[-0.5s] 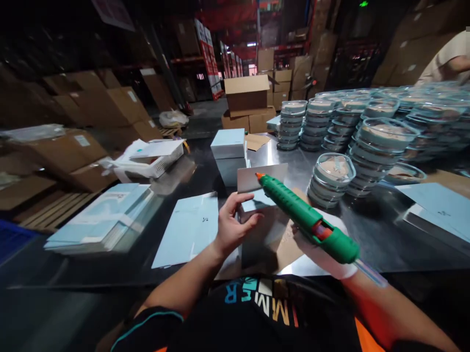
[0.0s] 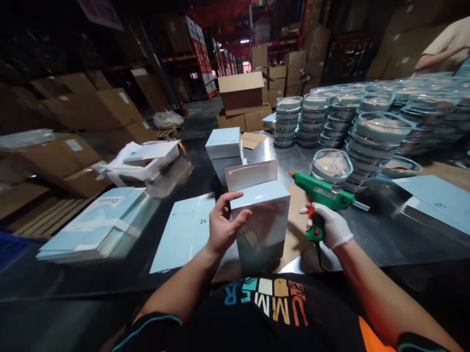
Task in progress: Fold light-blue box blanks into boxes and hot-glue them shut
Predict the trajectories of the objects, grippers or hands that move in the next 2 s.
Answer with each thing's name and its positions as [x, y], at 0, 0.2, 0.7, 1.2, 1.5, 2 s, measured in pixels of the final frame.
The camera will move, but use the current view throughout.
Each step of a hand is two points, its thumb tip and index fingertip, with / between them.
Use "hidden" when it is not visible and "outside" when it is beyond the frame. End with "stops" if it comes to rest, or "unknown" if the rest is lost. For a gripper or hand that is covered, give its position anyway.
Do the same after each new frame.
green hot glue gun: [322, 196] [309, 214] [311, 215] stops
light-blue folding box: [260, 217] [258, 220] [265, 223] [263, 223] [268, 223] [256, 180]
left hand: [251, 209]/[242, 196] [243, 204]/[239, 194] [251, 213]/[244, 197] [253, 219]/[257, 211] [255, 219]/[256, 186] [239, 204]/[223, 179]
right hand: [309, 201]/[307, 209] [313, 200]/[310, 216] [278, 214]/[279, 189] [283, 218]/[274, 209] [287, 202]/[286, 175] [332, 163]/[332, 165]

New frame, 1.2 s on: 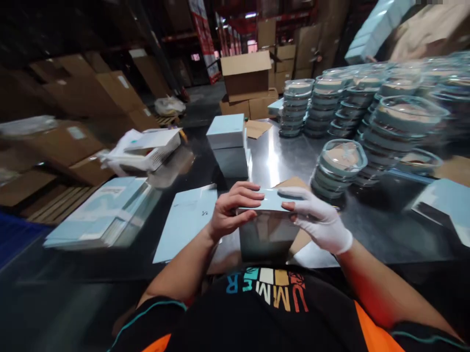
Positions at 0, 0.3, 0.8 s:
light-blue folding box: [267, 221] [273, 222] [260, 173]
round clear lidded food container: [343, 158] [343, 158] [341, 149]
left hand: [256, 217]/[261, 209] [258, 216]/[260, 181] [242, 198]/[224, 172]
right hand: [289, 216]/[279, 207] [294, 198]/[293, 168] [344, 155]/[343, 158]

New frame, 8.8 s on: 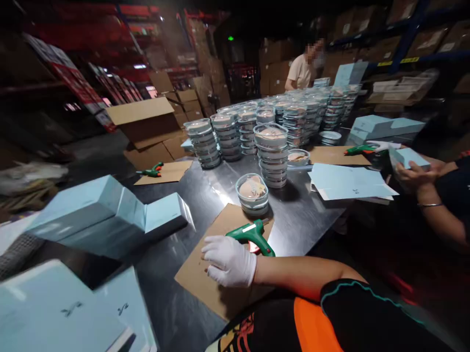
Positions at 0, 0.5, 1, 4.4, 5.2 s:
light-blue folding box: hidden [172, 290] [192, 254] [182, 285] [163, 317]

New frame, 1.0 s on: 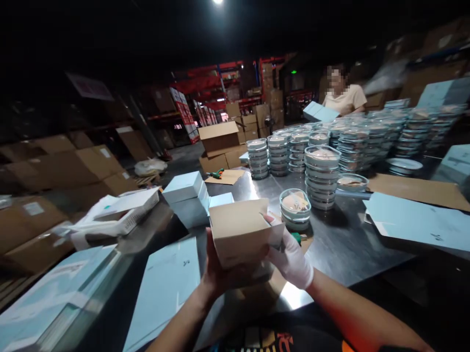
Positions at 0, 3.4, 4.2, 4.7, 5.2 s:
light-blue folding box: [242, 238] [234, 254] [223, 268] [218, 262] [228, 193]
left hand: [241, 262]/[212, 227] [220, 264]/[214, 244] [216, 277]/[220, 262] [220, 293]/[221, 273] [247, 237]/[251, 238]
right hand: [261, 244]/[258, 217] [254, 230]/[248, 214] [250, 261]/[238, 257] [224, 287]/[213, 262] [301, 217]/[296, 211]

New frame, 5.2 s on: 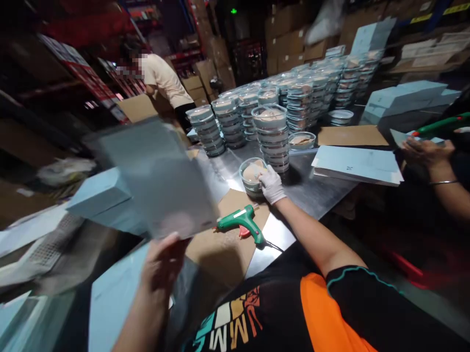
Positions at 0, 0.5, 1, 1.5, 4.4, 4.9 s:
green hot glue gun: [242, 219] [242, 219] [242, 219] [242, 219] [251, 199] [249, 236]
light-blue folding box: [158, 181] [246, 164] [211, 198] [223, 227] [194, 245] [202, 240]
round clear lidded food container: [253, 173] [275, 165] [266, 164] hidden hidden hidden
left hand: [198, 225]/[207, 223] [238, 193]/[249, 186] [202, 234]/[181, 213] [222, 267]/[210, 240] [182, 250]/[175, 237] [174, 254]/[175, 236]
right hand: [262, 184]/[257, 179] [279, 175]/[273, 168] [292, 159]/[287, 153] [224, 231]/[223, 187] [239, 209]/[243, 215] [227, 206]/[226, 205]

